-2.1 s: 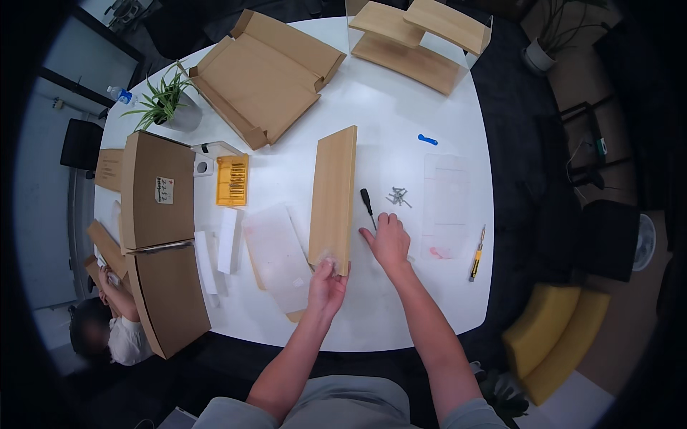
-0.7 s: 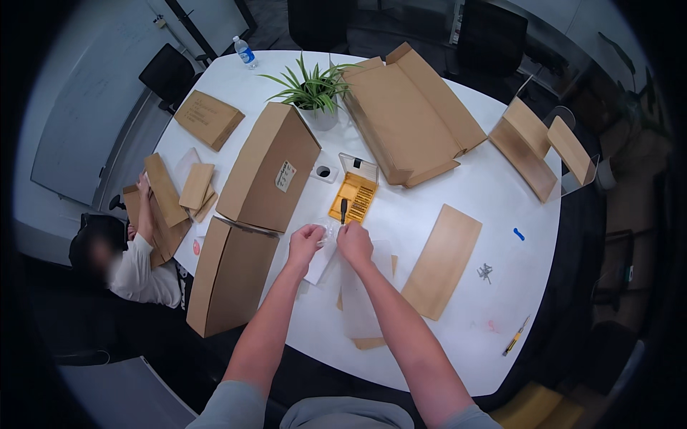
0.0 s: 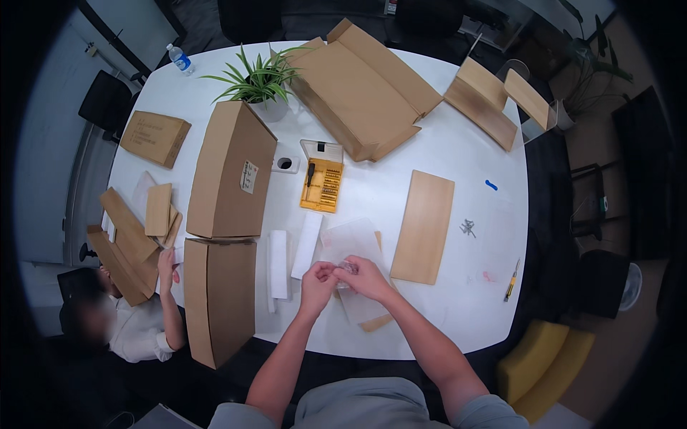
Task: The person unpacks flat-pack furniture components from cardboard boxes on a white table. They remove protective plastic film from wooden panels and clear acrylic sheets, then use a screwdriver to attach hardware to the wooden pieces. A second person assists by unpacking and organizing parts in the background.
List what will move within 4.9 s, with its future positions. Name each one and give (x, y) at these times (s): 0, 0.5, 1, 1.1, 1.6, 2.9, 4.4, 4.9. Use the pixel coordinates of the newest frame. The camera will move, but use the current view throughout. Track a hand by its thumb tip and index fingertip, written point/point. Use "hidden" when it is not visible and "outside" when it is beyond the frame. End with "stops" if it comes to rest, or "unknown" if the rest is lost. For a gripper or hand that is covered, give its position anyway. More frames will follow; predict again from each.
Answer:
frosted acrylic panel with a sticker: (354, 255) (354, 255) (354, 255) (354, 255) (354, 255) (354, 255) (356, 272) (380, 284)
small wooden board: (372, 311) (372, 311) (372, 311) (372, 311) (372, 311) (372, 311) (372, 311) (335, 293)
crumpled clear plastic bag: (341, 268) (355, 275) (332, 195) (367, 226) (464, 320) (312, 306) hidden hidden
small flat clear plastic bag: (346, 267) (430, 294) (455, 314) (448, 309) (448, 310) hidden hidden hidden
left hand: (338, 274)/(336, 269) (337, 278)/(337, 278) (313, 197)/(313, 197) (345, 225)/(345, 225) (438, 321)/(435, 320) (307, 307)/(304, 305) (330, 303)/(329, 302) (321, 299)/(304, 294)
right hand: (338, 266)/(343, 272) (424, 307)/(421, 311) (447, 323)/(460, 312) (437, 318)/(449, 307) (463, 281)/(463, 278) (417, 307)/(413, 304) (365, 298)/(371, 292) (393, 306)/(391, 296)

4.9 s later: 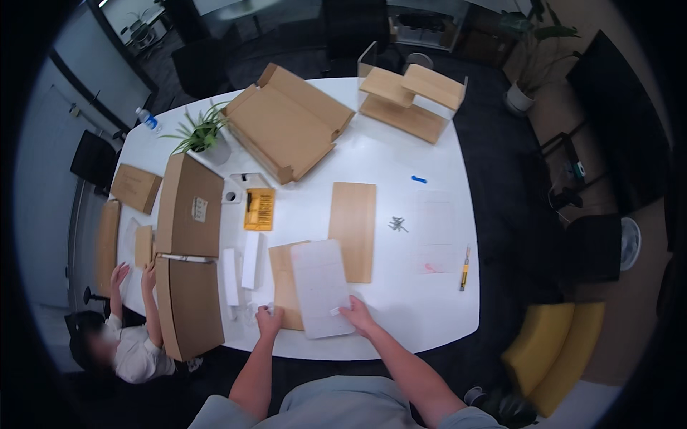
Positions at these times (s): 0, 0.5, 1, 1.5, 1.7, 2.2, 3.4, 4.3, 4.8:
frosted acrylic panel with a sticker: (322, 289) (412, 307) (406, 305) (406, 309) (399, 303) (375, 297) (351, 277) (362, 270) (385, 240)
small wooden board: (289, 301) (297, 298) (293, 295) (300, 296) (301, 290) (307, 288) hidden (328, 277) (338, 269)
left hand: (281, 309)/(267, 306) (280, 306)/(281, 307) (274, 300)/(269, 300) (284, 299)/(281, 300) (286, 297)/(289, 295) (290, 296)/(297, 295) (335, 261)/(342, 264) (323, 263)/(339, 264) (307, 257)/(336, 265)
right hand: (342, 309)/(341, 300) (426, 326)/(424, 315) (420, 322)/(420, 323) (420, 324)/(420, 317) (415, 319)/(414, 310) (397, 312)/(394, 301) (379, 282)/(374, 280) (389, 275)/(384, 273) (409, 251)/(404, 250)

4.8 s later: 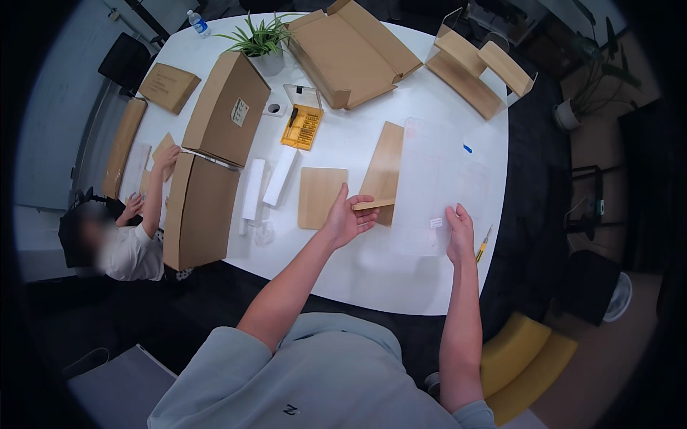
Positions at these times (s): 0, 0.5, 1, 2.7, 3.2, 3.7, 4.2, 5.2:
frosted acrylic panel with a sticker: (427, 190) (443, 206) (457, 200) (395, 211) (393, 208) (390, 207) stops
small wooden board: (375, 204) (373, 209) (402, 221) (361, 207) hidden hidden hidden hidden
left hand: (345, 184)/(371, 200) (358, 235)/(353, 201) (365, 237)/(371, 226) (374, 212)/(376, 206) (370, 205)/(375, 194) (372, 199)/(362, 178) (372, 199)/(372, 196) (367, 200)/(368, 196)
right hand: (446, 208)/(441, 205) (459, 225)/(453, 220) (455, 222)/(446, 209) (416, 225)/(412, 226) (415, 221)/(413, 227) (441, 200)/(444, 201) (446, 199)/(447, 200) (438, 188)/(439, 188)

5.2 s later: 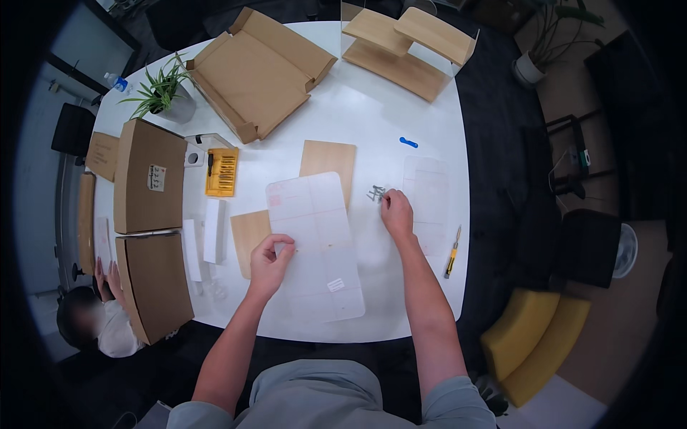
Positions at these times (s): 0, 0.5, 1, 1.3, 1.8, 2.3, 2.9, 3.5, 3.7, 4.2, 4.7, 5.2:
frosted acrylic panel with a sticker: (315, 247) (315, 248) (320, 242) (322, 242) (325, 240) (315, 237) (296, 227) (295, 235) (293, 231) (309, 233) (314, 237) (414, 232)
small wooden board: hidden hidden hidden hidden hidden hidden (345, 254) (350, 255) (349, 255) (333, 244) (319, 234) (306, 224)
small metal screw: (383, 196) (394, 199) (303, 246) (301, 244) (300, 238) hidden hidden hidden hidden (290, 232) (294, 232) (280, 209)
left hand: (292, 247)/(292, 242) (293, 248)/(292, 244) (302, 243)/(303, 238) (305, 242)/(306, 237) (305, 242)/(306, 235) (298, 241)/(299, 232) (273, 239)/(275, 233) (279, 244)/(277, 237) (284, 246)/(282, 237) (288, 238)/(289, 232) (292, 235)/(294, 234) (282, 213)/(284, 212)
right hand: (386, 198)/(387, 198) (394, 202)/(394, 204) (314, 250)/(312, 246) (311, 253)/(311, 249) (310, 254)/(308, 247) (299, 250)/(299, 244) (280, 251)/(279, 247) (277, 244)/(283, 234) (283, 244)/(290, 232) (349, 220)/(353, 222) (357, 263)/(353, 263) (442, 275)/(435, 275)

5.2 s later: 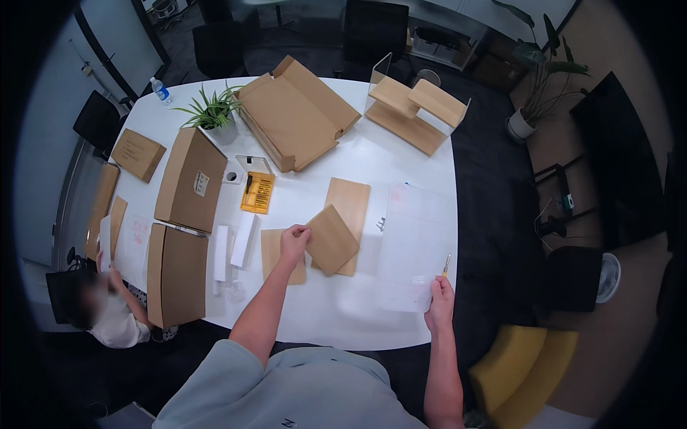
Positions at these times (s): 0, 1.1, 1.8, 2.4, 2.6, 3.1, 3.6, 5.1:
frosted acrylic panel with a sticker: (414, 248) (421, 257) (394, 262) (401, 352) (401, 357) (398, 354) (398, 354) (401, 343)
small metal screw: (307, 228) hidden hidden (373, 278) stops
left hand: (309, 231)/(310, 231) (373, 251)/(372, 246) (392, 309)/(406, 297) (404, 344)/(402, 345) (402, 347)/(399, 352) (397, 349)/(394, 348) (394, 340)/(394, 345) (382, 329)/(383, 332)
right hand: (435, 280)/(429, 281) (443, 295)/(437, 294) (425, 278)/(416, 282) (423, 304)/(409, 312) (411, 309)/(398, 317) (406, 299)/(392, 314) (404, 301)/(391, 314) (401, 293)/(401, 306)

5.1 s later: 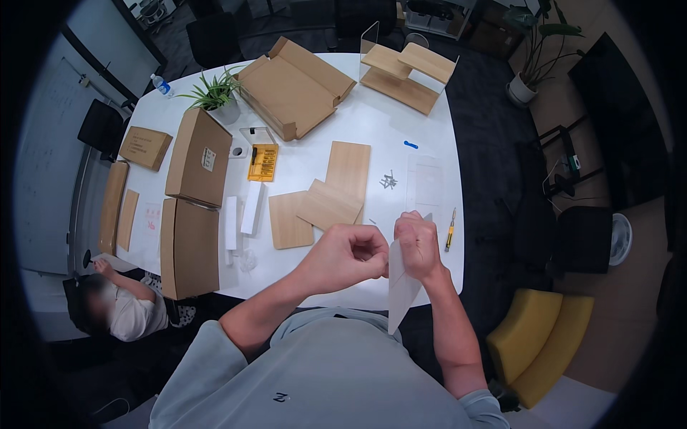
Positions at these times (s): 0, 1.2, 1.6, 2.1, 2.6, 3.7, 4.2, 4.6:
frosted acrylic panel with a sticker: (404, 277) (406, 283) (405, 285) (412, 275) (413, 265) (497, 284) (455, 272) (421, 250)
clear protective film: hidden hidden hidden (403, 275) (401, 277) (299, 225) (203, 256) (247, 250)
left hand: (382, 259)/(383, 263) (396, 253)/(390, 259) (398, 255)/(400, 257) (391, 270)/(388, 274) (396, 242)/(398, 248) (263, 183)/(261, 185) (166, 248)/(167, 252) (229, 232)/(228, 228)
right hand: (398, 224)/(402, 242) (402, 223)/(393, 253) (413, 219)/(395, 253) (438, 209)/(422, 242) (451, 232)/(428, 257) (573, 248)/(559, 284) (518, 212)/(512, 249) (489, 186)/(485, 222)

